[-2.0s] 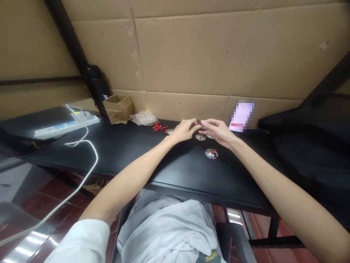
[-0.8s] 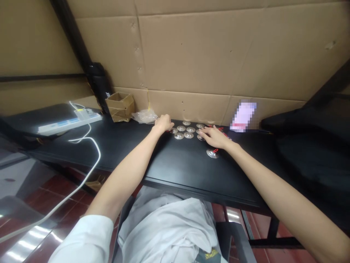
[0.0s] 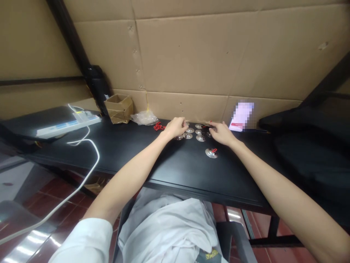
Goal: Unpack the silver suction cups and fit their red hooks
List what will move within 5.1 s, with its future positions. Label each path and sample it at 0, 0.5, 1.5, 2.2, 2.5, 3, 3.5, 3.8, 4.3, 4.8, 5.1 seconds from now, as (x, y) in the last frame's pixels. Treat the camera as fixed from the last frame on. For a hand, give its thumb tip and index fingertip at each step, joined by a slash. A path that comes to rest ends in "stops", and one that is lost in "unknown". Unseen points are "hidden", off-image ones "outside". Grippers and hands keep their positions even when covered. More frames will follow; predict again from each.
silver suction cup: (211, 129) (197, 126) (194, 140) stops
silver suction cup: hidden hidden hidden (209, 128) (195, 127) (197, 128) (197, 128) (198, 127) (195, 126) (199, 133) (196, 135)
red hook: hidden hidden hidden hidden (195, 129) (196, 129) hidden hidden hidden (166, 125) hidden
left hand: (187, 127)/(184, 128) (196, 125)/(194, 126) (169, 126)/(168, 127) (182, 125)/(181, 126) (189, 125)/(192, 128) (197, 126)/(198, 127) (201, 124)/(193, 127) (201, 123)/(189, 124) (197, 121)/(185, 119) (165, 126)/(167, 122) (169, 130)/(171, 126)
right hand: (209, 128)/(206, 123) (196, 124)/(194, 124) (191, 141)/(192, 141) (208, 129)/(205, 127) (194, 132)/(196, 124) (192, 132)/(193, 125) (192, 130)/(195, 125) (192, 129)/(197, 124) (190, 129)/(194, 123) (195, 135)/(196, 131) (192, 136)/(189, 135)

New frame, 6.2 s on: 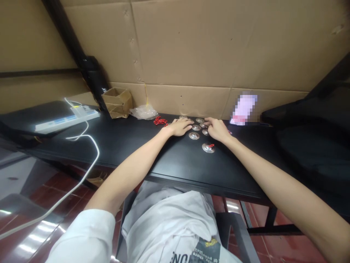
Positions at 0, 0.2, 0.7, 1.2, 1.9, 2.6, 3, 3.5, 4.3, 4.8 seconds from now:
silver suction cup: hidden hidden (218, 126) (218, 123) (201, 119) (206, 130) (207, 131) (202, 134) stops
silver suction cup: (208, 148) (208, 148) (208, 148) (208, 148) (208, 148) (208, 148) (208, 148) (208, 148) (201, 123) (201, 121)
left hand: (192, 126)/(195, 123) (193, 128)/(198, 126) (192, 125)/(196, 121) (194, 124)/(199, 121) (202, 119)/(199, 121) (167, 118)/(166, 114) (170, 125)/(172, 122) (180, 124)/(177, 119) (202, 122)/(198, 125) (201, 121)/(201, 121)
right hand: (210, 126)/(203, 119) (207, 127)/(201, 119) (218, 124)/(217, 125) (219, 117)/(220, 119) (201, 111)/(202, 118) (200, 137)/(199, 132) (203, 134)/(201, 131) (203, 135)/(200, 131) (203, 121)/(205, 124) (202, 118)/(205, 123)

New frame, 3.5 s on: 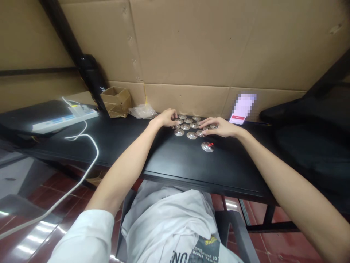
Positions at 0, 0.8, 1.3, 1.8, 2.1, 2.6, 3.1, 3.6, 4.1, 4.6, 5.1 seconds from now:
silver suction cup: (208, 147) (201, 122) (200, 120) (197, 120) (197, 120) (199, 137) (203, 139) stops
red hook: (211, 145) hidden hidden hidden (195, 120) (176, 112) hidden hidden hidden hidden hidden
left hand: (179, 124)/(177, 119) (201, 122)/(197, 124) (201, 120)/(200, 120) (198, 123)/(196, 121) (196, 124)/(194, 122) (174, 111)/(173, 111) (178, 119)/(181, 116) (187, 122)/(191, 122) (188, 123)/(192, 123) stops
right hand: (202, 134)/(200, 130) (202, 120)/(205, 124) (202, 118)/(204, 122) (197, 123)/(200, 119) (197, 125)/(197, 124) (197, 148)/(194, 139) (217, 121)/(216, 120) (222, 125)/(220, 125) (208, 124)/(210, 123) (211, 124)/(216, 126) (212, 123)/(213, 125)

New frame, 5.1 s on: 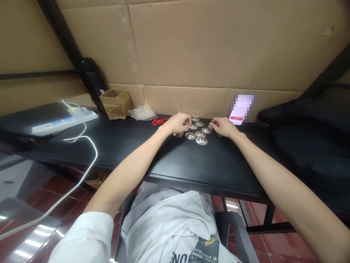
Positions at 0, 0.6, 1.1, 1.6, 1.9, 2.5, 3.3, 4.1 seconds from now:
silver suction cup: hidden (215, 125) (212, 118) (202, 119) (203, 118) (203, 119) (201, 125) (207, 119)
left hand: (187, 125)/(190, 126) (187, 127)/(190, 127) (194, 121)/(195, 121) (203, 116)/(200, 119) (205, 116)/(202, 114) (200, 115)/(200, 116) (197, 112)/(192, 120) (209, 114)/(204, 117)
right hand: (211, 124)/(211, 126) (212, 123)/(214, 125) (208, 112)/(213, 118) (198, 112)/(205, 119) (199, 112)/(208, 118) (198, 111)/(206, 119) (194, 113)/(198, 122) (202, 106)/(206, 117)

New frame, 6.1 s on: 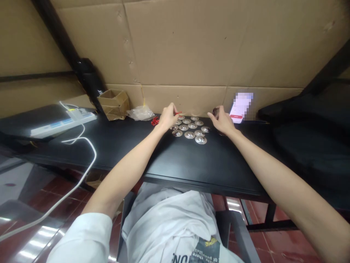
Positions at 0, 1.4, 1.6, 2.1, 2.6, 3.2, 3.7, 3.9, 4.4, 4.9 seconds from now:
silver suction cup: (201, 140) (201, 140) (201, 140) (204, 146) stops
silver suction cup: (215, 113) (220, 132) (220, 130) (221, 130) hidden hidden hidden hidden hidden hidden
silver suction cup: hidden hidden hidden hidden (225, 128) (215, 120) (203, 117) (200, 116) (201, 118) (206, 125)
left hand: (177, 115)/(177, 113) (173, 120)/(175, 118) (192, 127)/(192, 124) (208, 144)/(209, 132) (210, 137)/(206, 134) (207, 128)/(207, 122) (203, 118)/(201, 119) (200, 118)/(199, 119) (189, 115)/(189, 113) (165, 119)/(163, 116)
right hand: (208, 113)/(214, 109) (216, 133)/(222, 132) (216, 131)/(223, 126) (224, 129)/(224, 130) (224, 123)/(220, 121) (212, 118)/(213, 113) (203, 113)/(208, 112) (201, 113)/(204, 113) (198, 116)/(202, 114) (204, 120)/(204, 128)

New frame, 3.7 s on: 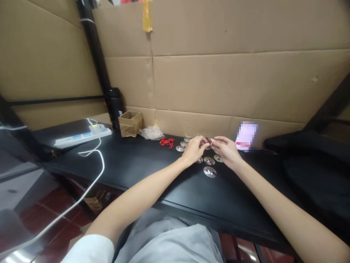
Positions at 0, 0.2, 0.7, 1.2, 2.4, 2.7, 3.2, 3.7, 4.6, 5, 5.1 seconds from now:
silver suction cup: (209, 142) (206, 142) (207, 144) (212, 150) hidden hidden hidden hidden hidden hidden hidden
silver suction cup: hidden hidden hidden hidden (209, 142) (206, 145) (201, 144) (204, 143) (222, 148) hidden hidden
left hand: (209, 143)/(207, 144) (206, 143)/(205, 144) (196, 139)/(196, 137) (172, 140)/(171, 137) (206, 146)/(202, 146) (207, 146)/(205, 146) (204, 145)/(202, 145) (201, 148)/(200, 143) (182, 146)/(185, 145) (187, 147)/(188, 145) (188, 145)/(189, 143)
right hand: (209, 139)/(214, 138) (207, 139)/(211, 139) (205, 141)/(209, 140) (210, 146)/(209, 152) (207, 139)/(209, 138) (204, 141)/(206, 142) (199, 143)/(201, 141) (199, 145)/(202, 141) (220, 146)/(218, 146) (211, 149)/(209, 144) (211, 149)/(209, 144)

